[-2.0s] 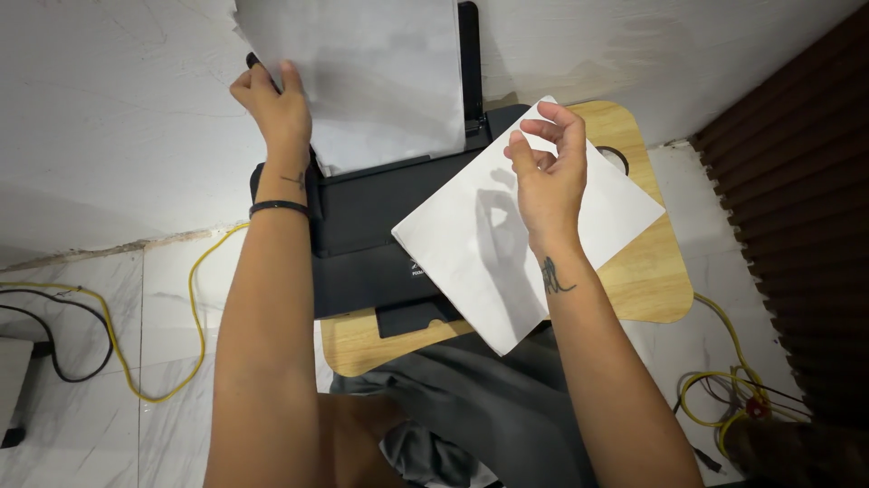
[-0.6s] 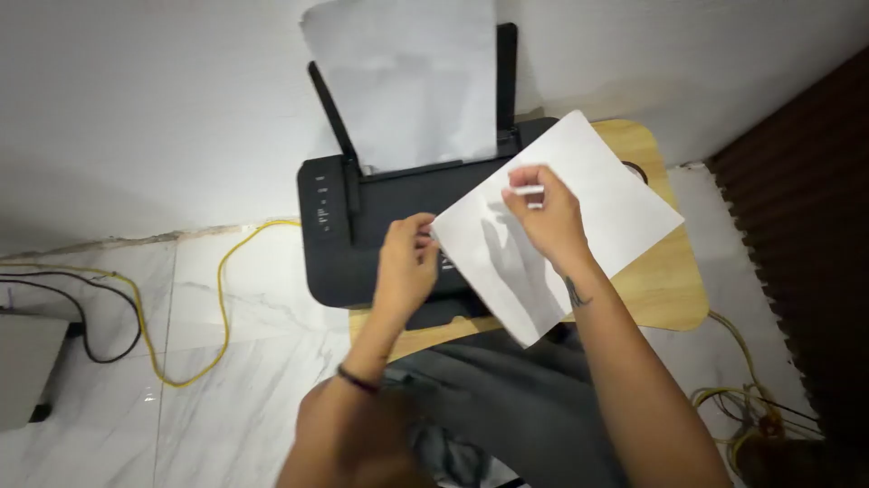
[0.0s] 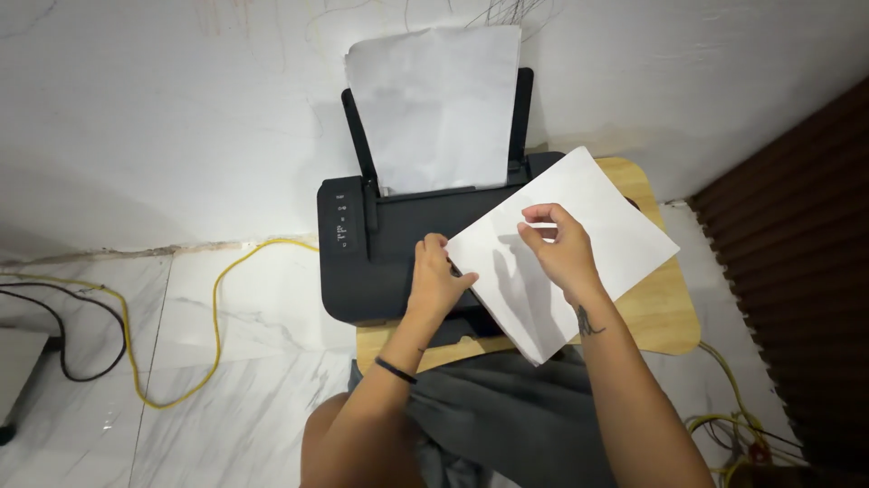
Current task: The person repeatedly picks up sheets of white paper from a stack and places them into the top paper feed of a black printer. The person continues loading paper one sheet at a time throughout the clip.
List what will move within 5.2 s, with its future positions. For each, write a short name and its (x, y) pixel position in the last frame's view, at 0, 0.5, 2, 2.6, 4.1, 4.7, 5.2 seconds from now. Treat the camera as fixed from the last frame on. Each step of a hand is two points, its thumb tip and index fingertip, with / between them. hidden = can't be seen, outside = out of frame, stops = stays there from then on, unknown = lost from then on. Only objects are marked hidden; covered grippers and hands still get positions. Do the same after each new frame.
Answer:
white paper sheet: (563, 252) (570, 245) (530, 157) (524, 174) (430, 82) (433, 94) (438, 98)
left hand: (474, 278)/(444, 244) (472, 273)/(444, 241) (416, 206)/(421, 207) (404, 207)/(406, 197) (390, 165)/(383, 102) (383, 171)/(385, 104) (420, 180)/(370, 121)
right hand: (519, 228)/(524, 219) (507, 241)/(511, 228) (558, 210)/(603, 203) (541, 229)/(549, 226) (562, 189)/(554, 194) (565, 186)/(557, 190) (571, 184)/(562, 189)

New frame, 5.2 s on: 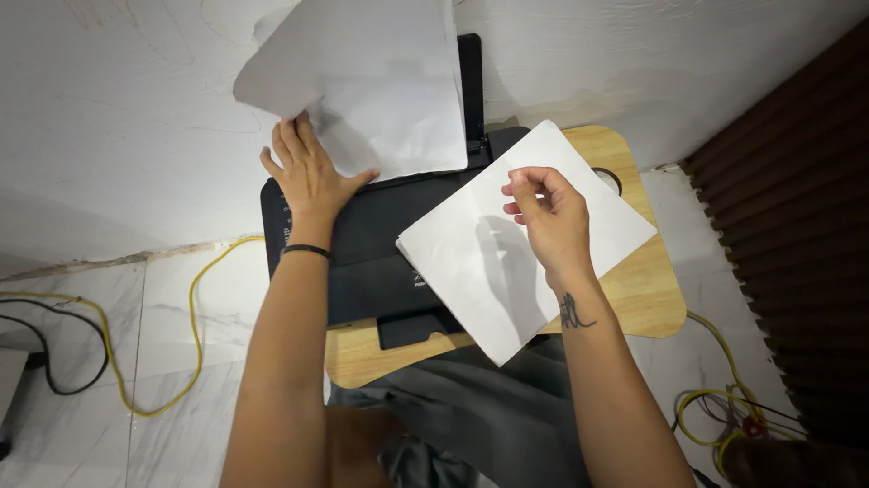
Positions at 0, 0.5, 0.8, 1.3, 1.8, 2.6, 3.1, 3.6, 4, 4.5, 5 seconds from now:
white paper sheet: (373, 81) (376, 84) (374, 94) (373, 91) (375, 94) (395, 91) (378, 92) (341, 104) stops
white paper sheet: (524, 240) (524, 240) (524, 240) (524, 240) (524, 240) (524, 240) (524, 240) (524, 240) (524, 240) (524, 240) (502, 259)
left hand: (368, 175)/(300, 114) (408, 160)/(437, 134) (425, 172)/(449, 157) (420, 151)/(434, 147) (288, 91)/(246, 68) (311, 135)/(299, 106) (305, 119)/(279, 106) (413, 249)/(391, 211) (418, 267)/(406, 229) (415, 260)/(412, 228) (429, 244)/(413, 222)
right hand: (515, 174)/(509, 179) (517, 173)/(511, 178) (519, 174)/(513, 180) (523, 173)/(516, 177) (519, 174)/(513, 180) (518, 173)/(511, 178) (518, 173)/(511, 179) (495, 204)/(498, 198) (473, 305)/(475, 233) (471, 307)/(473, 232) (440, 270)/(458, 223)

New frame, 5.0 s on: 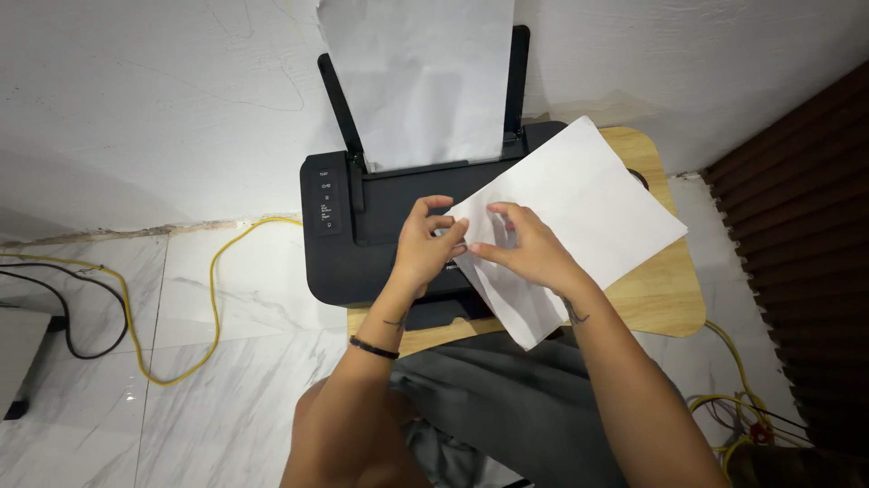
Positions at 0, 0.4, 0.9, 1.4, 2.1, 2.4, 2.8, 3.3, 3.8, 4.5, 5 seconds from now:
white paper sheet: (568, 230) (573, 231) (589, 226) (476, 170) (433, 96) (435, 48) (438, 60) (437, 62) (431, 75) stops
left hand: (467, 226)/(451, 204) (484, 220)/(469, 205) (468, 215)/(450, 193) (429, 207)/(428, 192) (380, 171)/(380, 142) (371, 107)/(373, 84) (382, 145)/(374, 94) (380, 145)/(379, 111) (363, 143)/(377, 126) (411, 182)/(409, 170) (464, 249)/(443, 233)
right hand: (476, 251)/(495, 208) (481, 238)/(487, 225) (499, 213)/(511, 219) (454, 261)/(458, 249) (539, 191)/(540, 181) (540, 187)/(547, 172) (539, 183)/(545, 169) (541, 181)/(547, 167) (546, 179)/(551, 166) (518, 231)/(530, 205) (507, 282)/(508, 220)

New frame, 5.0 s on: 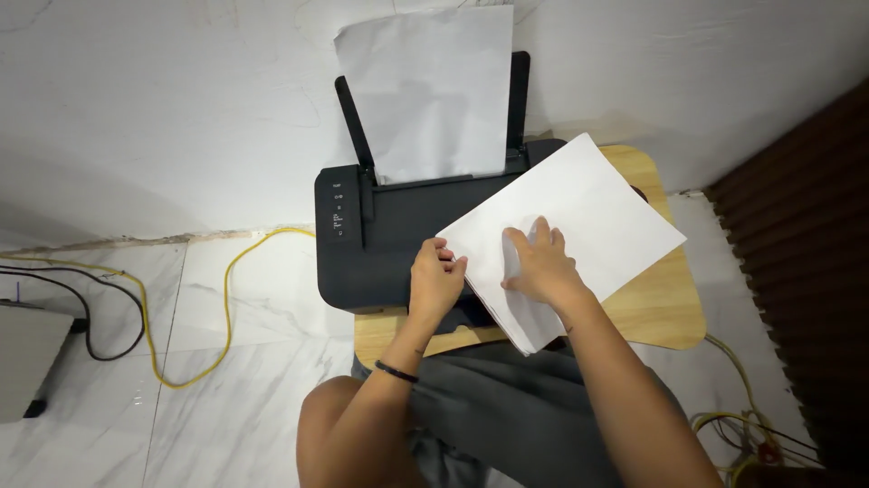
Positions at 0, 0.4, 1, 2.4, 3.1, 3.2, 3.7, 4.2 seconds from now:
white paper sheet: (561, 241) (561, 241) (558, 242) (462, 170) (436, 97) (440, 96) (444, 83) (439, 80)
left hand: (464, 258)/(445, 242) (465, 256)/(439, 237) (462, 246)/(450, 227) (398, 197)/(411, 169) (376, 134)/(381, 112) (382, 147)/(381, 109) (397, 154)/(385, 92) (394, 163)/(386, 113)
right hand: (505, 290)/(506, 231) (505, 292)/(506, 233) (504, 293)/(505, 234) (535, 227)/(538, 220) stops

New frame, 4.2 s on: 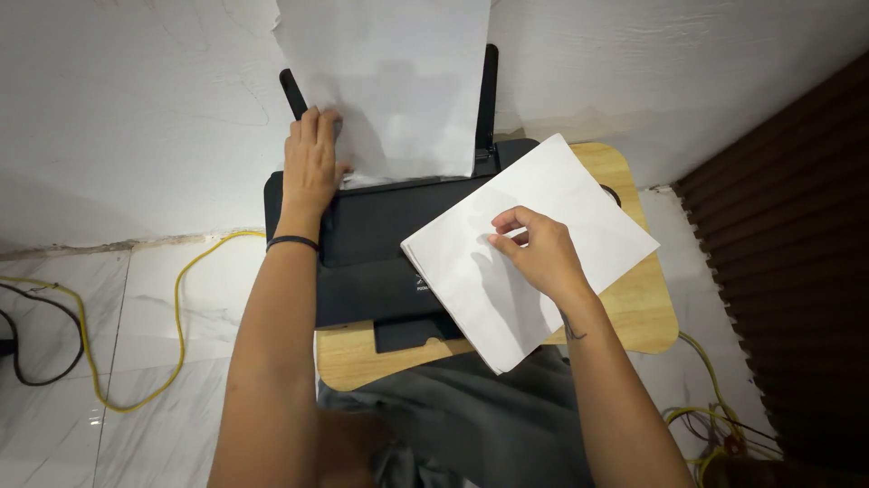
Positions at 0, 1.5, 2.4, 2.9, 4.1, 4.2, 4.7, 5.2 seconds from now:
white paper sheet: (394, 81) (386, 99) (386, 99) (386, 99) hidden hidden hidden hidden
white paper sheet: (528, 251) (528, 251) (528, 251) (527, 257) (460, 143) (450, 130) (425, 137) (395, 76)
left hand: (351, 169)/(338, 117) (438, 286)/(422, 257) (435, 268)/(417, 249) (439, 252)/(437, 249) (373, 220)/(368, 206) (376, 223)/(370, 204) (368, 182)/(375, 152) (345, 158)/(332, 87)
right hand: (492, 240)/(498, 229) (512, 293)/(526, 222) (510, 299)/(524, 223) (475, 278)/(489, 234) (504, 225)/(525, 212) (498, 227)/(505, 225) (503, 226)/(508, 216) (501, 221)/(521, 193)

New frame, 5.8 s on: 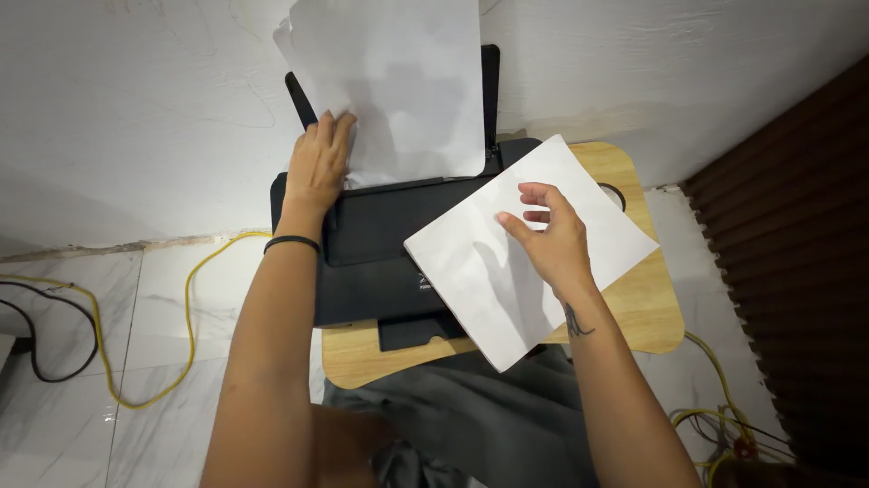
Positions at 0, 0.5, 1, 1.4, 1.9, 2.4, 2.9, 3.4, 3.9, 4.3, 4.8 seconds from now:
white paper sheet: (399, 84) (407, 93) (394, 93) (377, 96) (377, 96) (377, 96) (377, 96) (377, 96) (377, 96) (377, 96) hidden
white paper sheet: (530, 251) (530, 251) (530, 251) (530, 251) (530, 251) (530, 251) (520, 248) (523, 246) (483, 219) (398, 192) (347, 109)
left hand: (340, 154)/(350, 116) (330, 151)/(344, 135) (334, 158)/(339, 135) (379, 220)/(373, 194) (419, 271)/(404, 242) (430, 252)/(421, 242) (440, 264)/(427, 236) (447, 263)/(407, 224) (411, 221)/(400, 219) (379, 246)/(357, 224) (340, 195)/(338, 170)
right hand: (498, 218)/(520, 190) (501, 219)/(522, 190) (505, 216)/(524, 189) (491, 269)/(507, 218) (491, 307)/(495, 229) (449, 292)/(487, 218) (440, 293)/(474, 223) (447, 279)/(468, 249) (425, 270)/(428, 262) (418, 283)/(414, 263) (434, 314)/(454, 298)

